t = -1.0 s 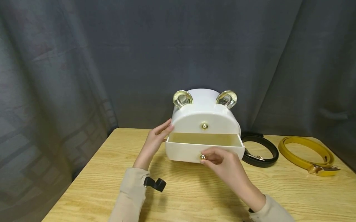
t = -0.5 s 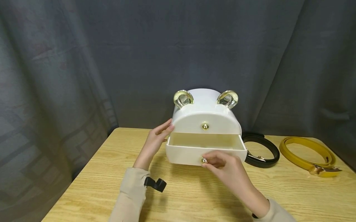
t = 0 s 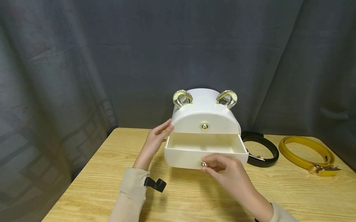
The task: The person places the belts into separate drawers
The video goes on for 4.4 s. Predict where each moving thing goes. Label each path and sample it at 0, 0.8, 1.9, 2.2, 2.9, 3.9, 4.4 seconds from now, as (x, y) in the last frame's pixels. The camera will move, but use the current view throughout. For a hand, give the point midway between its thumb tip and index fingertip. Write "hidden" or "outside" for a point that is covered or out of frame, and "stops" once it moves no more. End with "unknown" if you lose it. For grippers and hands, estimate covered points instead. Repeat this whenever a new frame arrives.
white rectangular drawer with gold knob: (205, 152) (205, 156) (207, 161) stops
right hand: (204, 168) (205, 177) (206, 187) (205, 189) (224, 188) (267, 176) (270, 165)

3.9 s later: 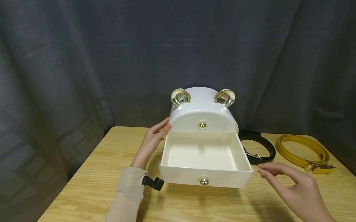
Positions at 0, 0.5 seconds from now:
right hand: (264, 174) (266, 163)

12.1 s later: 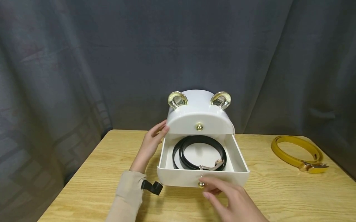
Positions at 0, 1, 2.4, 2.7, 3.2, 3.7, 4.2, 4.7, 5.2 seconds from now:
white rectangular drawer with gold knob: (202, 165) (202, 165) (200, 156) (200, 153) (199, 148) (199, 145) stops
right hand: (202, 190) (202, 188) (200, 169) (199, 165) (199, 157) (199, 152) (198, 147) stops

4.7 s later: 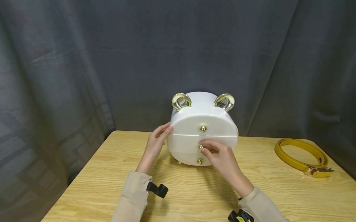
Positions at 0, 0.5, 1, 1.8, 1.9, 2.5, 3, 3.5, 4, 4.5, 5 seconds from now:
right hand: (202, 148) (202, 148) (203, 148) (206, 150) (207, 152) (205, 160) (205, 162) (202, 164) (201, 164) stops

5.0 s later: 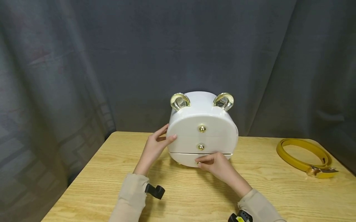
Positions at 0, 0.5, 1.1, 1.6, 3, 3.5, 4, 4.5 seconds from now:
white curved drawer with gold knob: (200, 160) (201, 161) (201, 163) (202, 164) (203, 170) (203, 171) stops
right hand: (199, 165) (200, 168) (200, 172) (200, 176) (200, 190) (201, 194) stops

